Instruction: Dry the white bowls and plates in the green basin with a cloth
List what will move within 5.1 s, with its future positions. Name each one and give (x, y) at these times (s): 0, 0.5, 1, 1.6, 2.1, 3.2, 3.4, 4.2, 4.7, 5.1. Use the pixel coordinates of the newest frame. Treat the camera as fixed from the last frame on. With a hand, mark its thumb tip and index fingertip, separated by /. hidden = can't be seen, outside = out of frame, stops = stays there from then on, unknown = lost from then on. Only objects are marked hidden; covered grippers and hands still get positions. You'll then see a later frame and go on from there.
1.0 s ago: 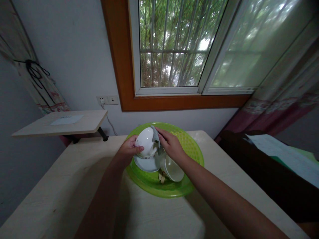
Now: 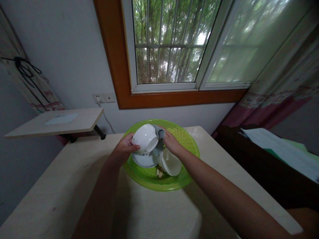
gray cloth: (160, 137) (160, 139) (153, 134) (162, 128) (145, 138) (156, 131) (157, 131) (153, 131) (154, 131) (147, 135)
left hand: (141, 147)/(139, 139) (143, 146)/(140, 137) (148, 148)/(142, 133) (146, 146)/(138, 135) (146, 147)/(139, 136) (139, 139)/(133, 133) (139, 139)/(133, 134) (146, 145)/(138, 135) (147, 145)/(138, 135) (147, 147)/(140, 137)
right hand: (157, 130)/(151, 127) (159, 127)/(152, 127) (153, 133)/(151, 130) (160, 130)/(161, 125) (148, 149)/(140, 143) (156, 134)/(151, 130) (157, 134)/(152, 129) (154, 139)/(148, 133) (155, 137)/(149, 133) (151, 142)/(143, 138)

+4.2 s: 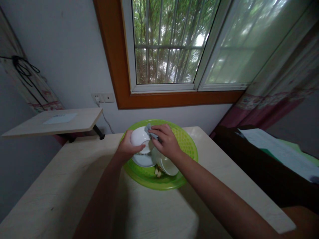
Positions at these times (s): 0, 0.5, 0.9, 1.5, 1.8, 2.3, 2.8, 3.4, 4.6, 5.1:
white bowl with flower pattern: (142, 139) (142, 139) (140, 140) (141, 142) (142, 139) (136, 134) (138, 135) stops
gray cloth: (152, 131) (153, 131) (146, 135) (148, 136) (154, 130) (152, 137) (150, 135) (149, 136) (146, 134) (144, 136)
left hand: (145, 145)/(137, 135) (146, 145)/(137, 135) (146, 147)/(139, 137) (148, 150)/(141, 138) (143, 145)/(136, 135) (132, 135)/(130, 129) (137, 136)/(131, 131) (137, 139)/(132, 133) stops
right hand: (153, 139)/(147, 133) (154, 137)/(148, 133) (150, 142)/(142, 138) (151, 142)/(144, 137) (154, 135)/(149, 130) (155, 143)/(148, 139) (153, 142)/(148, 136) (151, 142)/(146, 136) (147, 143)/(143, 136) (147, 145)/(140, 140)

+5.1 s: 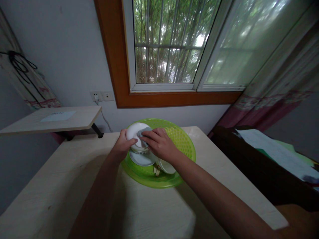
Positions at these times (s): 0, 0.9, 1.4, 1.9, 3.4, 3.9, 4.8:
white bowl with flower pattern: (138, 135) (141, 136) (142, 138) (147, 143) (140, 136) (138, 135) (138, 134)
gray cloth: (143, 135) (160, 126) (158, 143) hidden (155, 126) (149, 128) (142, 139)
left hand: (137, 139)/(131, 132) (137, 140)/(132, 131) (140, 147)/(134, 133) (146, 152)/(143, 133) (138, 138)/(131, 133) (135, 134)/(129, 132) (137, 136)/(130, 132)
right hand: (145, 143)/(139, 138) (159, 129)/(155, 124) (155, 128)/(151, 133) (153, 130)/(155, 137) (156, 129)/(152, 127) (154, 135)/(147, 131) (147, 145)/(141, 145)

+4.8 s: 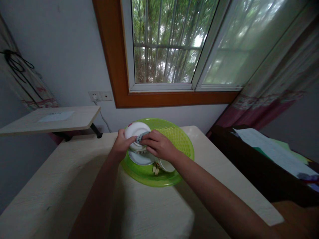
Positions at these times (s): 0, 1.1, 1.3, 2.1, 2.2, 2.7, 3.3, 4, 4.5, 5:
gray cloth: (141, 139) (148, 126) (142, 129) (154, 136) (155, 136) (157, 136) (156, 134) (141, 130) (147, 125) (149, 128)
left hand: (136, 136)/(129, 132) (142, 142)/(132, 133) (141, 142)/(132, 133) (138, 138)/(128, 131) (139, 140)/(129, 131) (140, 142)/(132, 131) (142, 145)/(136, 133) (143, 142)/(138, 132) (141, 143)/(134, 137) (138, 143)/(135, 138)
right hand: (147, 145)/(141, 145) (152, 133)/(146, 130) (149, 139)/(142, 137) (155, 132)/(152, 130) (154, 129)/(152, 131) (151, 130)/(149, 127) (145, 141)/(146, 125) (144, 143)/(135, 137) (147, 136)/(142, 131) (148, 134)/(146, 131)

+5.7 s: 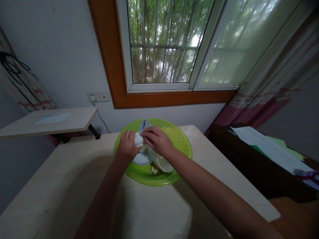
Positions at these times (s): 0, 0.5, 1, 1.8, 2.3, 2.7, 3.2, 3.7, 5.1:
white bowl with flower pattern: (139, 139) (140, 138) (140, 139) (140, 135) (139, 135) (139, 134) (138, 134) (135, 132) (139, 135)
gray cloth: (145, 127) (148, 127) (146, 127) (152, 128) (151, 128) (154, 132) (154, 141) (151, 141) (154, 133)
left hand: (136, 145)/(136, 139) (136, 144)/(136, 139) (136, 145)/(136, 139) (138, 143)/(132, 136) (139, 143)/(132, 136) (141, 142)/(130, 136) (140, 141)/(129, 133) (138, 138)/(127, 131) (141, 143)/(132, 132)
right hand: (144, 138)/(140, 136) (147, 134)/(144, 133) (146, 134)/(143, 133) (153, 129)/(151, 128) (153, 130)/(150, 129) (153, 131)/(152, 129) (151, 135)/(148, 126) (143, 142)/(145, 122) (144, 142)/(145, 125)

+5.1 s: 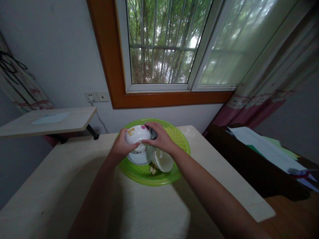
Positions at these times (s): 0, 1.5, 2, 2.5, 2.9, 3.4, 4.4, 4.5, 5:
white bowl with flower pattern: (138, 135) (137, 138) (138, 137) (138, 137) (135, 134) (133, 133) (134, 133) (134, 132) (131, 135)
gray cloth: (153, 133) (145, 129) (151, 136) (150, 131) (152, 134) (150, 133) (153, 130) (152, 130) (144, 130)
left hand: (140, 143)/(130, 132) (139, 145)/(134, 134) (138, 145)/(134, 134) (139, 144)/(133, 134) (137, 139)/(126, 130) (135, 137)/(125, 130) (130, 139)/(125, 133) (129, 138)/(125, 132) (128, 135)/(126, 130)
right hand: (143, 142)/(144, 125) (144, 136)/(141, 133) (149, 130)/(147, 130) (147, 132)/(143, 130) (149, 129)/(146, 127) (144, 137)/(144, 126) (146, 132)/(147, 124) (147, 131)/(147, 124) (144, 137)/(142, 134)

